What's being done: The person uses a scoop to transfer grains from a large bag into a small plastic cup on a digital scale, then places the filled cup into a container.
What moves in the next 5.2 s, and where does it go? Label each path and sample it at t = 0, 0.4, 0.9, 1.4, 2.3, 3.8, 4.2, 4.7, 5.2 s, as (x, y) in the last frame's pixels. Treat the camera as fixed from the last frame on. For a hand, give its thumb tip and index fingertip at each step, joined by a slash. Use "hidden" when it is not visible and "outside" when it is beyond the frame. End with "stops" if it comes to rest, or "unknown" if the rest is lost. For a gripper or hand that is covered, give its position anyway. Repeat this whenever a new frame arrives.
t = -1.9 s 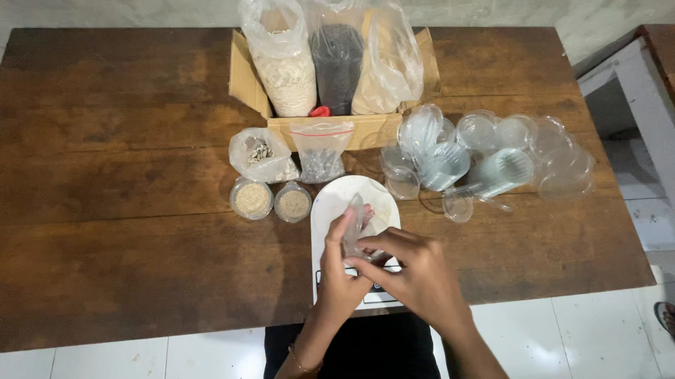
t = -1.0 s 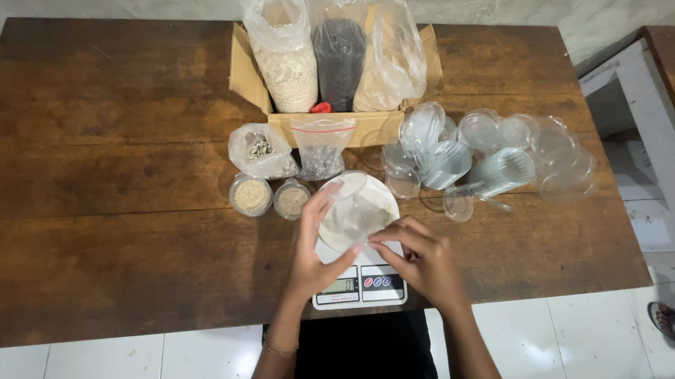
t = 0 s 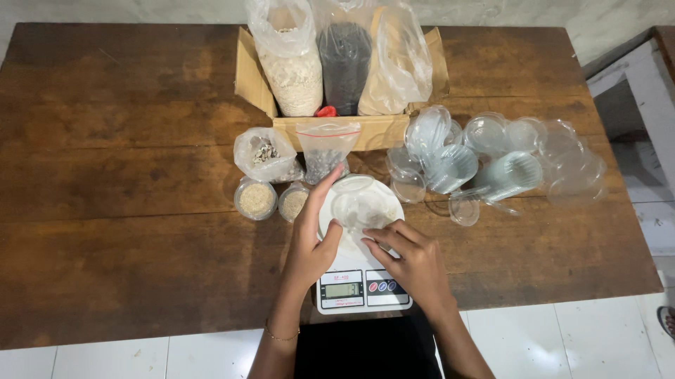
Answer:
left hand: (334, 223)/(338, 167) (332, 224)/(331, 163) (329, 224)/(324, 163) (331, 225)/(326, 166) (340, 241)/(362, 196) (343, 234)/(366, 187) (337, 229)/(356, 178) (316, 227)/(317, 173) (300, 228)/(300, 175)
right hand: (368, 241)/(364, 237) (365, 242)/(363, 236) (366, 243)/(363, 233) (390, 240)/(388, 222) (372, 238)/(368, 233) (377, 237)/(383, 223) (383, 238)/(386, 225) (396, 287)/(397, 284) (397, 289)/(395, 290)

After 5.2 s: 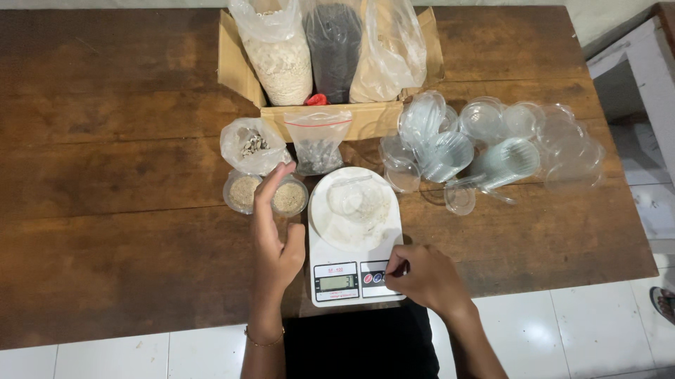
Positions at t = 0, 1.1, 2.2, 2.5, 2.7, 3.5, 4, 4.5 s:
green plastic scoop spoon: hidden hidden (412, 34) (396, 47) (400, 54) (412, 39) (440, 35) (444, 100)
left hand: (288, 223)/(285, 167) (254, 243)/(258, 201) (227, 241)/(209, 210) stops
right hand: (390, 279)/(389, 280) (384, 278)/(389, 278) (424, 27)/(419, 16) (401, 51)/(403, 65) (419, 69)/(391, 64) (433, 14)/(418, 29) (471, 13)/(452, 24) (479, 78)/(464, 90)

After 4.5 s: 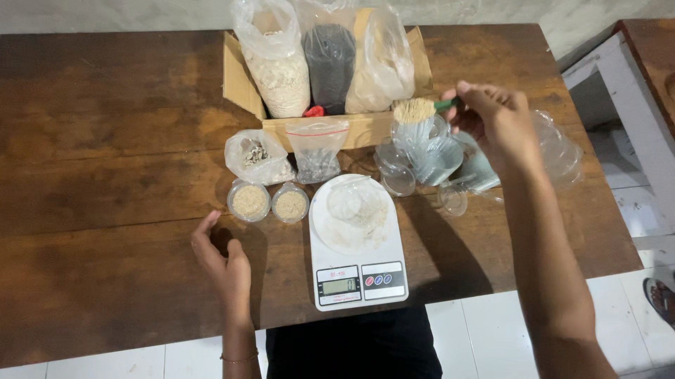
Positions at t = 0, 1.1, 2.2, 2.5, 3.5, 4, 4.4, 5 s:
green plastic scoop spoon: (432, 107) (379, 203) (422, 66) (418, 65) (406, 59) (436, 65) (446, 109) (402, 198)
right hand: (463, 86)/(450, 97) (392, 192)/(385, 197) (437, 62)/(434, 71) (391, 68)/(398, 83) (434, 44)/(420, 50) (468, 50)/(449, 57) (478, 95)/(461, 102) (429, 184)/(416, 188)

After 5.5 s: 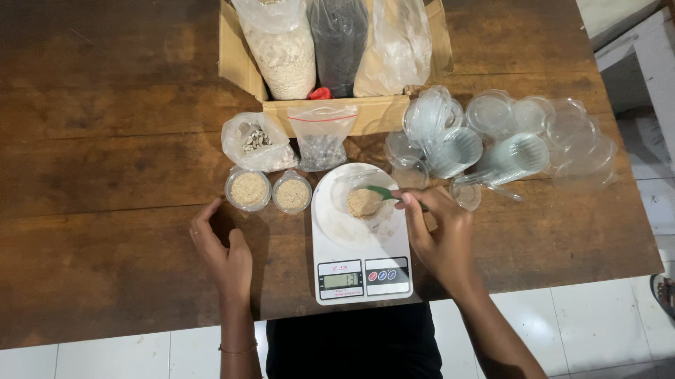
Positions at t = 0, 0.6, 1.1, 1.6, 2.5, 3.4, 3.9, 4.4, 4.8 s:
green plastic scoop spoon: (389, 195) (391, 200) (446, 59) (432, 50) (414, 39) (449, 76) (423, 170) (389, 197) (393, 194)
right hand: (406, 192)/(392, 193) (409, 198)/(399, 201) (471, 57)/(454, 61) (414, 59)/(427, 77) (443, 18)/(424, 31) (493, 61)/(467, 68) (461, 158)/(443, 160) (415, 186)/(403, 189) (413, 192)/(401, 192)

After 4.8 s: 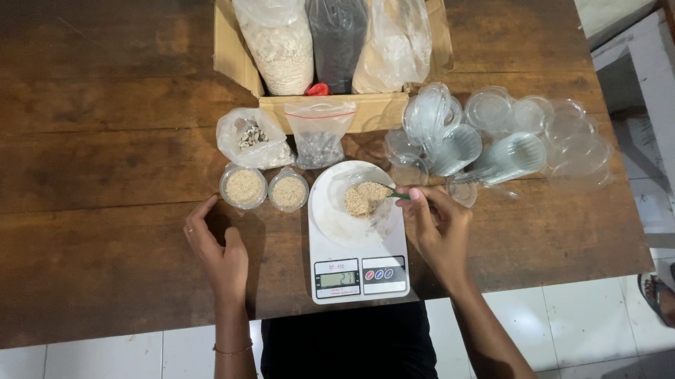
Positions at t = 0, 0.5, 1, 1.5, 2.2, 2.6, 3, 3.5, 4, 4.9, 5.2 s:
green plastic scoop spoon: (390, 193) (391, 193) (388, 194) (387, 189) (380, 198) (380, 208) (382, 200) (493, 19) (456, 24) (415, 29) (438, 15)
right hand: (411, 191)/(399, 190) (416, 191)/(403, 189) (412, 191)/(399, 190) (414, 194)/(399, 201) (396, 203)/(384, 208) (404, 206)/(391, 209) (405, 199)/(394, 201) (541, 26)/(519, 24) (422, 40)/(431, 61) (443, 10)/(425, 18) (481, 6)/(455, 6)

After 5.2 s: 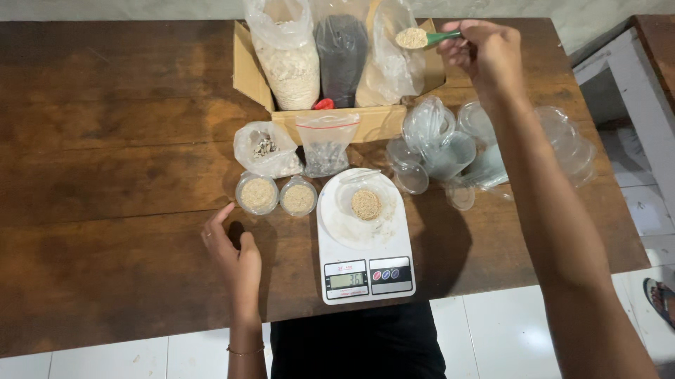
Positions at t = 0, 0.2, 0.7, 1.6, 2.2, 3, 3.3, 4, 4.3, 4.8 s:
green plastic scoop spoon: (428, 38) (443, 39) (442, 132) (392, 196) (393, 194) (396, 192) (404, 192) (427, 48) (407, 71) (406, 71)
right hand: (465, 29)/(443, 30) (482, 30)/(460, 30) (479, 117)/(458, 121) (414, 187)/(401, 185) (413, 185)/(399, 184) (421, 182)/(406, 182) (433, 179)/(419, 181) (460, 32)/(444, 39) (402, 90)/(400, 66) (356, 228)/(380, 183)

